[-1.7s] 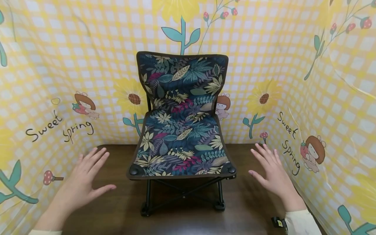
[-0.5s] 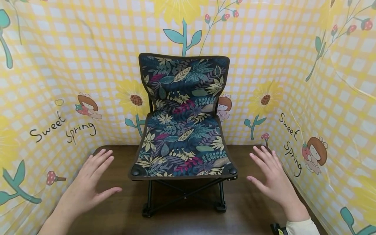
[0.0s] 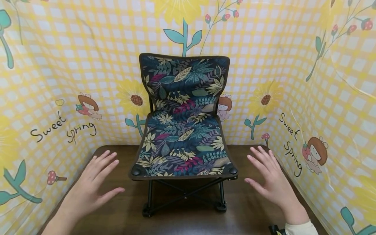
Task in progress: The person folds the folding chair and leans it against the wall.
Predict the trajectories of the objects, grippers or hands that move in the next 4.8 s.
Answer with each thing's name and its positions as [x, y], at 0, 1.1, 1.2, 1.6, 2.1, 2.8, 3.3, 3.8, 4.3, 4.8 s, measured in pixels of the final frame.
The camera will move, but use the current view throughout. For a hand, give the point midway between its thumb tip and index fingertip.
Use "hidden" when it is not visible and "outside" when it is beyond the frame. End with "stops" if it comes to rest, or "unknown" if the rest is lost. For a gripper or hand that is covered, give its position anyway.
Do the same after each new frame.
left hand: [115, 175] [121, 177] [122, 178] [125, 178] [127, 177] [130, 175] [134, 177] [136, 177] stops
right hand: [240, 167] [235, 169] [234, 169] [230, 170] [228, 172] [223, 173] [222, 174] [220, 175] stops

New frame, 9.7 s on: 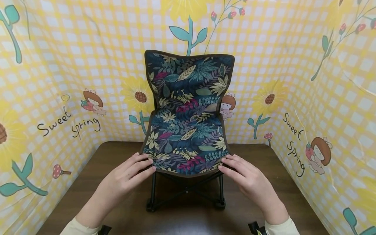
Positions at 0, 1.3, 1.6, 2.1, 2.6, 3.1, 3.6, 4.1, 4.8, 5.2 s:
left hand: [145, 169] [146, 168] [146, 169] [146, 167] [146, 166] [147, 165] [148, 163] [148, 162] stops
right hand: [218, 169] [217, 166] [216, 166] [216, 164] [215, 164] [215, 162] [214, 160] [213, 159] stops

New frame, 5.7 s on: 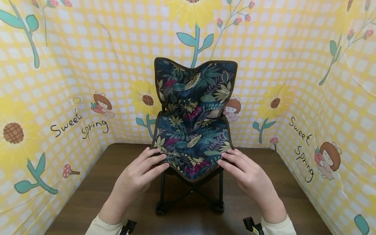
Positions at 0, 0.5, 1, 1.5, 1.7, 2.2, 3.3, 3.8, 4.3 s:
left hand: [158, 165] [158, 164] [159, 164] [159, 162] [160, 162] [160, 161] [165, 159] stops
right hand: [217, 162] [217, 161] [217, 161] [216, 160] [217, 160] [216, 159] [216, 156] [215, 154] [214, 153]

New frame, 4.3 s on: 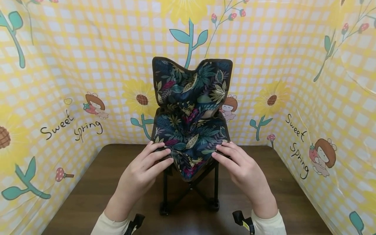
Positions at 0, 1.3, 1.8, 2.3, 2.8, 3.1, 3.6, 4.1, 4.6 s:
left hand: [162, 159] [166, 157] [168, 156] [169, 155] [171, 155] [172, 154] stops
right hand: [212, 155] [209, 152] [207, 151] [205, 151] [204, 150] [203, 149] [203, 148] stops

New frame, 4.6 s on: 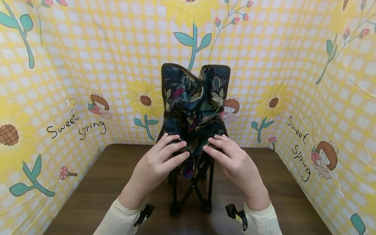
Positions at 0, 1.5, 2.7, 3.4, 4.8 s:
right hand: [203, 148] [201, 146] [198, 147] [197, 147] [192, 147]

